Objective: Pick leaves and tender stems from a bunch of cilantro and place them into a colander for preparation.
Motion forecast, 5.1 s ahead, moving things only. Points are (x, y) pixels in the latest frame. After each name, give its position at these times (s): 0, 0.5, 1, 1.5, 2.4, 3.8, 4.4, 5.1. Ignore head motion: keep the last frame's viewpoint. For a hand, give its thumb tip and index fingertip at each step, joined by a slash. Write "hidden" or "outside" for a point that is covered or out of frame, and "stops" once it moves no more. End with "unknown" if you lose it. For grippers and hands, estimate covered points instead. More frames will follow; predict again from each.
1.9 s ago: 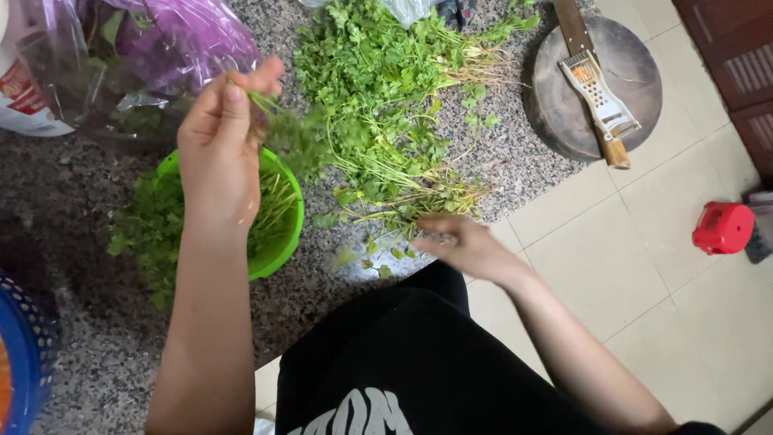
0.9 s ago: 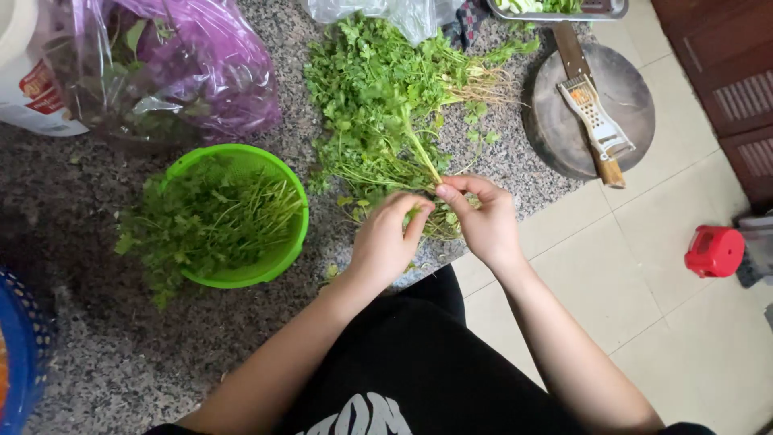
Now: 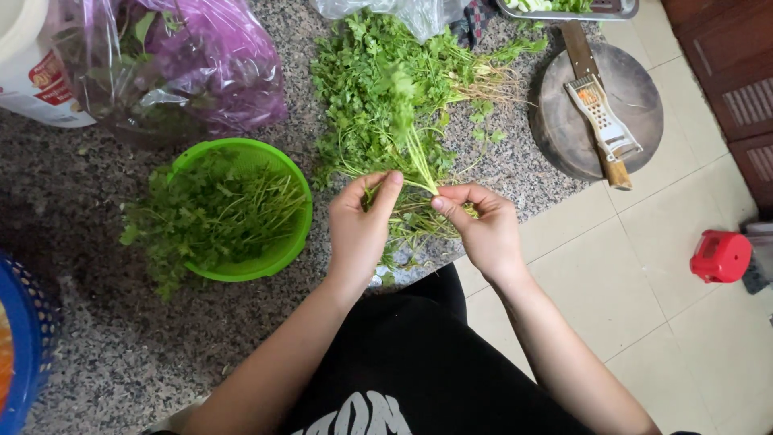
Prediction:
cilantro sprig: (411, 135) (431, 147) (421, 143) (396, 147) (395, 152) (355, 150) (293, 193) (327, 187)
left hand: (397, 179)/(398, 180) (419, 220)/(425, 233) (413, 216)/(411, 210) (419, 193)/(423, 177) (397, 187)/(411, 164) (304, 115)/(322, 114) (274, 132)/(290, 133) (376, 236)/(385, 222)
right hand: (435, 205)/(437, 197) (443, 202)/(433, 203) (449, 195)/(435, 198) (441, 203)/(430, 204) (434, 203)/(425, 204) (403, 262)/(402, 228) (414, 193)/(413, 188) (394, 235)/(396, 229)

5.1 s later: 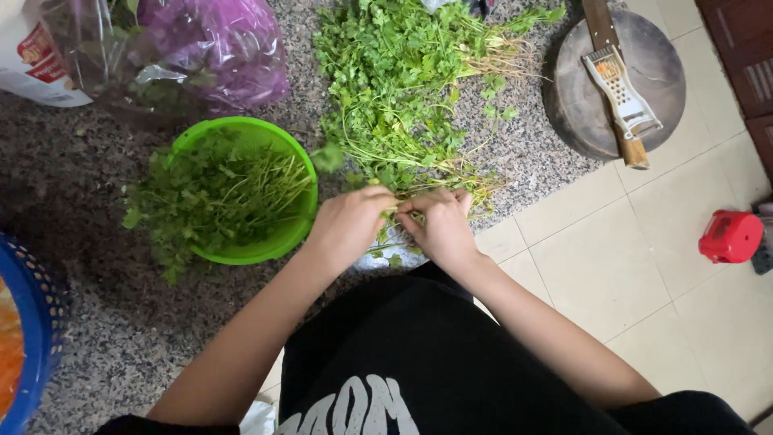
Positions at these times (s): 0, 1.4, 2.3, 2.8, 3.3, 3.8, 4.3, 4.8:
cilantro sprig: (332, 169) (229, 187) hidden hidden hidden hidden hidden hidden
cilantro sprig: (386, 145) (386, 145) (395, 134) (434, 127) (436, 126) (526, 105) (533, 98) (458, 123)
left hand: (383, 220)/(392, 206) (268, 179)/(257, 165) (421, 222)/(430, 211) (395, 189)/(387, 167) (424, 171)/(420, 148) (381, 181)/(389, 173) (380, 202)/(402, 168) (426, 160)/(427, 145)
right hand: (401, 218)/(403, 213) (427, 170)/(427, 164) (437, 157)/(438, 154) (510, 148)/(502, 150) (517, 144)/(505, 145) (616, 116)/(597, 129) (631, 116)/(606, 125) (536, 138)/(521, 141)

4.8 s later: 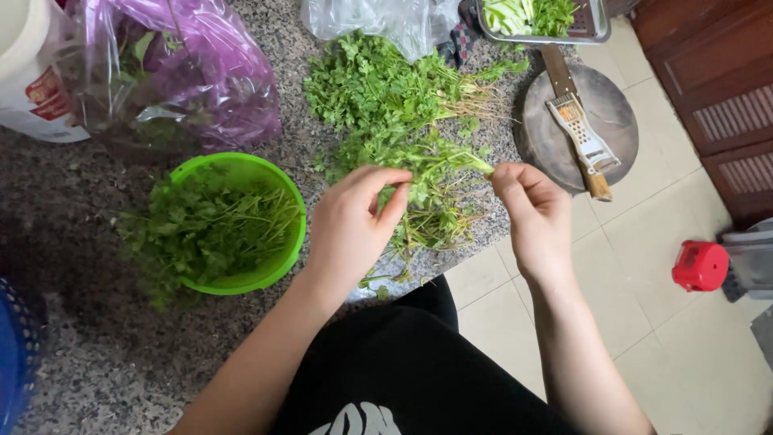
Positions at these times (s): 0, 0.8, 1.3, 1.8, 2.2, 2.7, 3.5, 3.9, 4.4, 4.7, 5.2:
cilantro sprig: (435, 160) (406, 180) (421, 165) (420, 164) (427, 158) (404, 159) (398, 164) (398, 161) (402, 171) (397, 173) (397, 181)
left hand: (406, 193)/(407, 180) (364, 161)/(370, 152) (366, 170)/(366, 167) (425, 201)/(423, 182) (394, 186)/(398, 178) (317, 171)/(327, 163) (405, 183)/(399, 168) (408, 214)/(409, 210) (407, 218)/(401, 191) (395, 198)/(390, 188) (415, 225)/(408, 218)
right hand: (505, 173)/(492, 176) (465, 192)/(459, 196) (481, 183)/(474, 199) (476, 186)/(465, 197) (485, 183)/(478, 199) (481, 185)/(469, 186) (456, 199)/(449, 198) (457, 194)/(454, 190) (447, 203)/(449, 193) (438, 211)/(441, 200) (442, 207)/(430, 206)

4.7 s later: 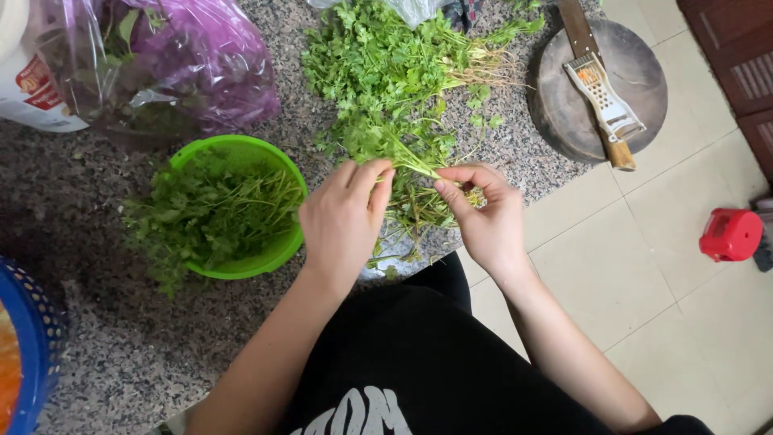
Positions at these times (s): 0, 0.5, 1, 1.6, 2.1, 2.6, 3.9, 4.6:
cilantro sprig: (393, 147) (394, 156) (399, 144) (384, 151) (385, 156) (378, 160) (394, 163) (393, 182)
left hand: (390, 175)/(384, 164) (413, 203)/(406, 196) (425, 218)/(416, 211) (400, 184)/(394, 179) (399, 210)/(402, 195) (396, 197)/(403, 193) (308, 140)/(322, 143) (389, 189)/(392, 177)
right hand: (438, 187)/(441, 174) (444, 183)/(431, 181) (436, 184)/(428, 186) (418, 194)/(419, 188) (419, 206)/(416, 199) (419, 200)/(412, 194) (446, 196)/(443, 192) (434, 204)/(432, 198)

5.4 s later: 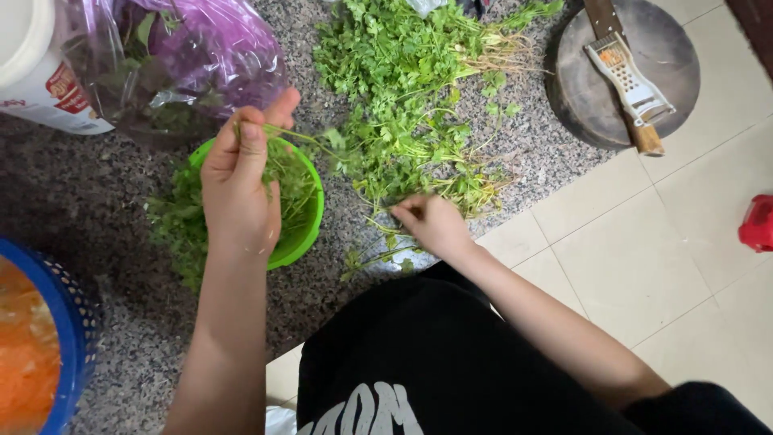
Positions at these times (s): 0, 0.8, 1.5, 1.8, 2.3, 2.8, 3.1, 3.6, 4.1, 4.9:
cilantro sprig: (308, 143) (388, 183) (383, 174) (347, 170) (310, 177) (279, 174) (377, 170) (403, 190) (351, 168) (410, 191)
left hand: (252, 123)/(266, 121) (408, 180)/(417, 168) (404, 170)/(410, 166) (320, 142)/(334, 138) (257, 138)/(268, 136) (210, 124)/(223, 117) (379, 148)/(393, 132) (425, 199)/(427, 169) (364, 161)/(361, 159) (427, 191)/(432, 173)
right hand: (393, 212)/(398, 211) (442, 195)/(430, 185) (425, 174)/(431, 169) (411, 225)/(414, 196) (382, 217)/(365, 161) (452, 177)/(445, 170) (461, 181)/(440, 156) (474, 180)/(447, 153) (481, 187)/(458, 171) (450, 186)/(440, 151)

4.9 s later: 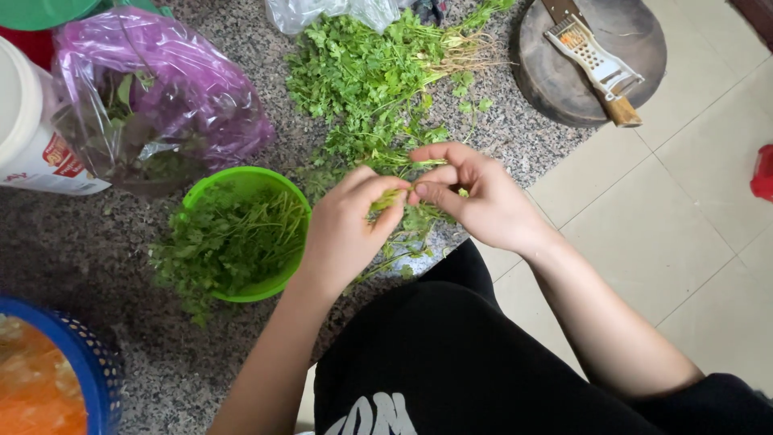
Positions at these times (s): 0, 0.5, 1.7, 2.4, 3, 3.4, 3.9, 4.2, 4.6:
cilantro sprig: (384, 203) (359, 193) (230, 241) hidden hidden hidden hidden hidden hidden
small cilantro sprig: hidden hidden (359, 186) (345, 175) (367, 191) (380, 209) (230, 219) hidden hidden
cilantro sprig: hidden hidden hidden hidden (386, 161) (386, 161) (386, 161) (394, 157) (386, 145)
left hand: (401, 201)/(403, 183) (370, 180)/(368, 170) (286, 216)/(267, 203) (244, 191)/(255, 182) (385, 208)/(384, 184) (373, 211)/(374, 203) (257, 222)/(244, 205) (257, 204)/(244, 179) (382, 226)/(387, 211)
right hand: (424, 193)/(411, 160) (400, 184)/(394, 143) (368, 193)/(365, 189) (395, 174)/(397, 171) (408, 194)/(406, 193) (400, 217)/(396, 219) (446, 171)/(446, 169) (439, 170)/(441, 161) (445, 160)/(451, 152)

